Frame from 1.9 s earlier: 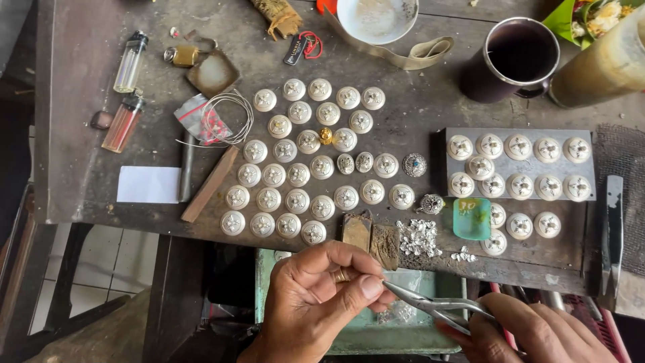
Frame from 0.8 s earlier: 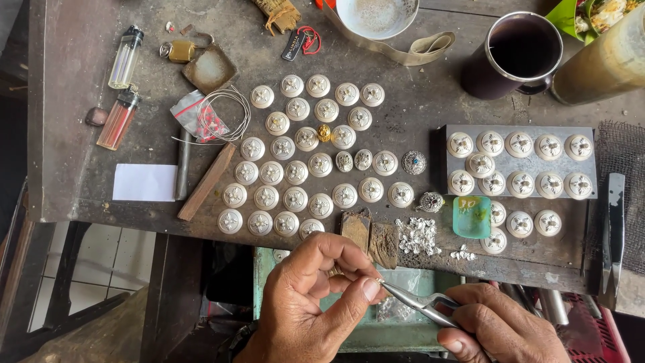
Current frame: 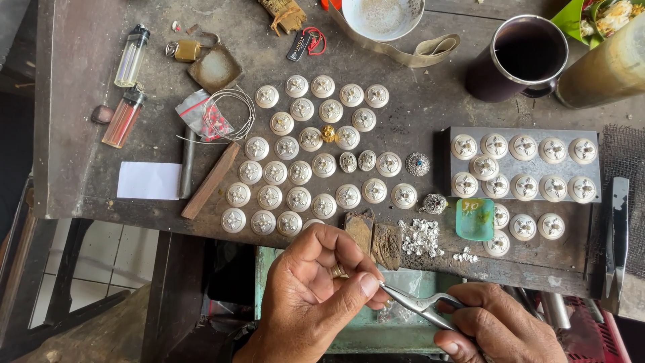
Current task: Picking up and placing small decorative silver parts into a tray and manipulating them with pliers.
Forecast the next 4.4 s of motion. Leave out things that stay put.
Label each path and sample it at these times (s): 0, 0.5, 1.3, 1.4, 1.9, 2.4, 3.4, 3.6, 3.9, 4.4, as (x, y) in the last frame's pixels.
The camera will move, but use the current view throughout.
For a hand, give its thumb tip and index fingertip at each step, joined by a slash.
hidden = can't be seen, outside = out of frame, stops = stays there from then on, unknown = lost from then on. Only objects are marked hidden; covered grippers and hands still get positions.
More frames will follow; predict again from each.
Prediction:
left hand: (373, 278)/(356, 265) (377, 284)/(356, 269) (379, 286)/(353, 264) (383, 290)/(358, 268) (418, 320)/(399, 303) (422, 331)/(408, 314) (425, 338)/(412, 317) stops
right hand: (440, 336)/(446, 324) (442, 332)/(458, 338) (453, 349)/(462, 333) (453, 348)/(482, 338) (458, 337)/outside (497, 266)/(518, 294) (462, 278)/(487, 300) (463, 279)/(481, 300) (461, 280)/(488, 299) (466, 281)/(489, 301)

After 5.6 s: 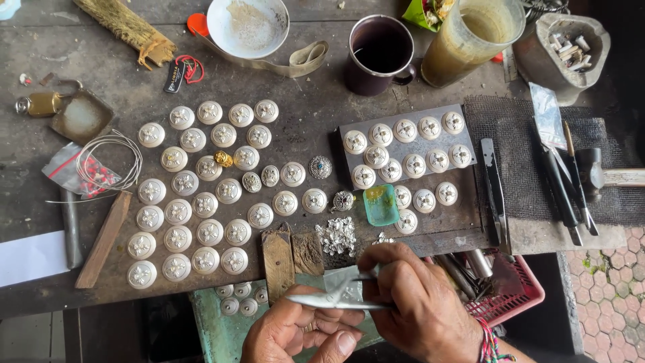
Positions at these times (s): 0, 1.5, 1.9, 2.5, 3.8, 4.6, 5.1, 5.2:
tiny silver ornament: hidden hidden (277, 304) (287, 301) (291, 304) (293, 318) hidden hidden
left hand: (351, 333)/(343, 313) (297, 323)/(277, 318) (255, 314)/(231, 307) (264, 311)/(239, 306) (267, 310)/(239, 307) (276, 317)/(241, 307) (335, 327)/(312, 331) (336, 324)/(311, 326)
right hand: (375, 285)/(391, 293) (353, 339)/(369, 331) (345, 330)/(357, 334) (354, 329)/(364, 323) (357, 327)/(372, 320) (360, 338)/(374, 325) (337, 318)/(350, 323) (345, 312)/(351, 315)

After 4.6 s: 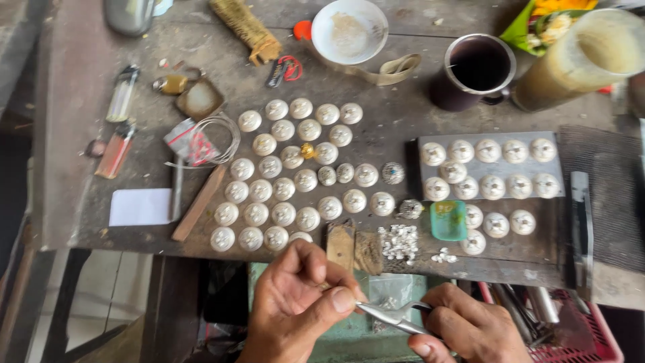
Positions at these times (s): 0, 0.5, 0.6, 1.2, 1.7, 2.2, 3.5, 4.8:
tiny silver ornament: hidden hidden hidden hidden hidden hidden (406, 332) (351, 288)
left hand: (348, 295)/(316, 279) (392, 322)/(369, 320) (391, 320)/(367, 316) (392, 321)/(373, 312) (399, 322)/(382, 319) (401, 325)/(385, 318) (399, 324)/(373, 309) (337, 285)/(311, 283)
right hand: (417, 338)/(430, 331) (404, 310)/(417, 318) (411, 307)/(418, 311) (469, 256)/(494, 285) (428, 269)/(454, 290) (423, 273)/(444, 286) (410, 333)/(411, 330) (402, 328)/(415, 326)

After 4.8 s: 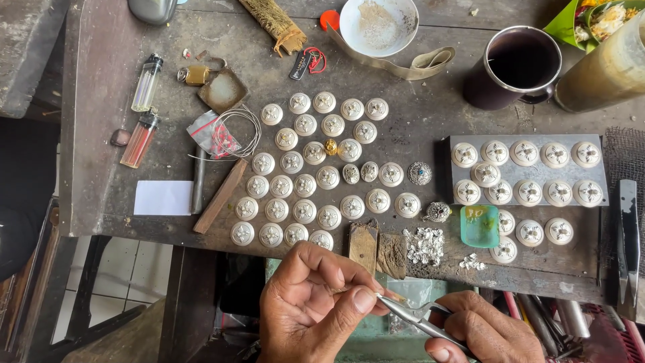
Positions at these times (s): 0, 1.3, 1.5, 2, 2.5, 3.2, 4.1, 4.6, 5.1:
tiny silver ornament: (378, 294) (379, 309) (395, 322) hidden hidden hidden hidden hidden hidden
left hand: (367, 293)/(338, 288) (369, 302)/(337, 291) (387, 312)/(355, 301) (419, 331)/(396, 322) (422, 329)/(399, 321) (424, 334)/(405, 326) (421, 332)/(402, 324) (408, 342)/(385, 319) unknown
right hand: (431, 339)/(442, 336) (439, 354)/(455, 343) (436, 344)/outside (461, 362)/outside (504, 276)/(526, 304) (453, 277)/(472, 287) (473, 299)/(483, 312) (522, 360)/outside (485, 332)/outside

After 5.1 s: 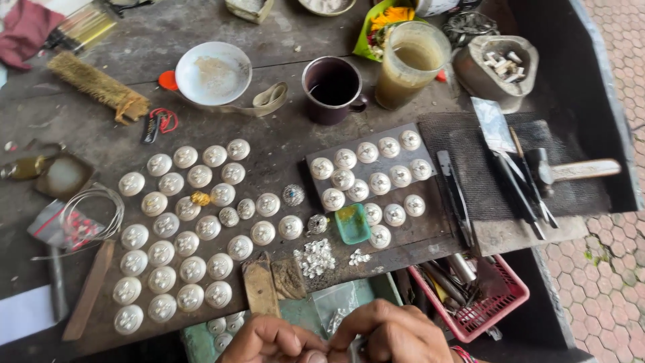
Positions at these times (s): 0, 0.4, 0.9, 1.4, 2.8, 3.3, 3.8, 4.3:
tiny silver ornament: hidden (268, 328) (270, 326) (271, 327) (279, 344) (256, 345) hidden hidden
right hand: (330, 330)/outside (335, 352)/(342, 324) (338, 345)/(347, 326) (345, 346)/(359, 330) (347, 351)/(362, 334) (337, 358)/(356, 340) (335, 359)/outside (371, 265)/(387, 288)

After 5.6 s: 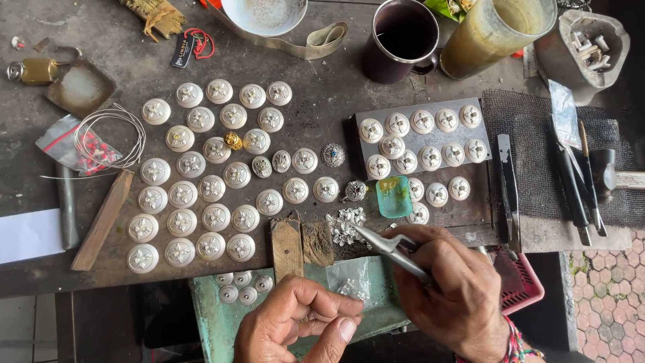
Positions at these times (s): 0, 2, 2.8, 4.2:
left hand: (351, 319)/(335, 320) (275, 295)/(313, 293) (283, 292)/(255, 299) (280, 295)/(251, 284)
right hand: (395, 251)/(420, 276) (468, 339)/(443, 330) (367, 317)/(379, 310) (368, 320)/(375, 308)

